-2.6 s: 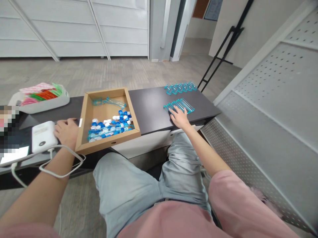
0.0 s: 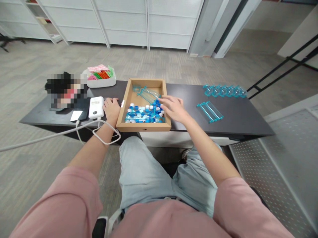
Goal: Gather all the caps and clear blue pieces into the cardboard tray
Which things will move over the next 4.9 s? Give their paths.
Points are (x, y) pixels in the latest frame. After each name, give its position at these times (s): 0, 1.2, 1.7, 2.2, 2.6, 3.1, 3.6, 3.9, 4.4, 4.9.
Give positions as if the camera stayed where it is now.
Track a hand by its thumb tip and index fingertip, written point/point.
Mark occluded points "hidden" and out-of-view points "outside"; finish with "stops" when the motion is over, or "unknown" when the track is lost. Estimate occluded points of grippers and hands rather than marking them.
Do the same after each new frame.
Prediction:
clear tubes with teal ends: (207, 112) (154, 90) hidden hidden hidden hidden hidden hidden hidden hidden
clear tubes with teal ends: (215, 110) (215, 110) (202, 107) (191, 105) (143, 93) hidden hidden hidden hidden hidden
clear blue ring-shaped pieces: (211, 91) (211, 91) (211, 91) (211, 91) (211, 91) (211, 91) (203, 93) (192, 100) (189, 102) (179, 92)
right hand: (163, 106)/(159, 100) (160, 92)/(160, 91) (187, 104)/(188, 98) (196, 111)/(192, 108) (147, 100)/(145, 95) (201, 99)/(208, 89) (198, 99)/(200, 96) (192, 107)/(191, 104) (193, 105)/(193, 107) (187, 93)/(185, 97)

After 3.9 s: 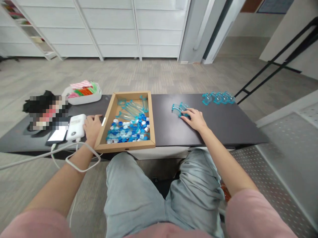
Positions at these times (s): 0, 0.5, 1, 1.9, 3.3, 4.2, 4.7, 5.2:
clear blue ring-shaped pieces: (181, 110) (177, 112) (164, 103) (139, 119) hidden hidden hidden hidden
clear blue ring-shaped pieces: (209, 99) (209, 99) (209, 99) (209, 99) (145, 104) hidden hidden hidden
clear blue ring-shaped pieces: (225, 99) (225, 99) (225, 99) (225, 99) (225, 99) (222, 98) (217, 98) (185, 113)
right hand: (181, 116)/(181, 113) (181, 116)/(181, 117) (172, 105)/(172, 108) (151, 121)/(148, 117) (153, 113)/(151, 112) (207, 103)/(218, 94) (208, 104)/(213, 98) (186, 123)/(184, 116)

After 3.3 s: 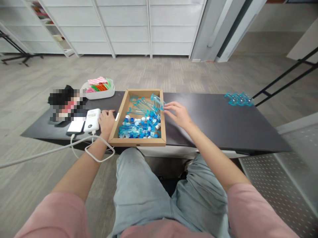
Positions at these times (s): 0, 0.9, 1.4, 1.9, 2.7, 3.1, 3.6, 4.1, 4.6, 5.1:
clear blue ring-shaped pieces: (239, 100) (238, 100) (232, 99) (197, 114) (186, 109) (187, 106) (188, 105) (152, 97) (144, 104) hidden
right hand: (164, 111)/(162, 110) (220, 105)/(233, 96) (221, 105)/(227, 100) (196, 123)/(195, 117) (187, 115)/(187, 119) (189, 112)/(191, 116) (189, 112)/(189, 114) (151, 102)/(152, 103) (149, 108)/(148, 100) (177, 113)/(176, 110)

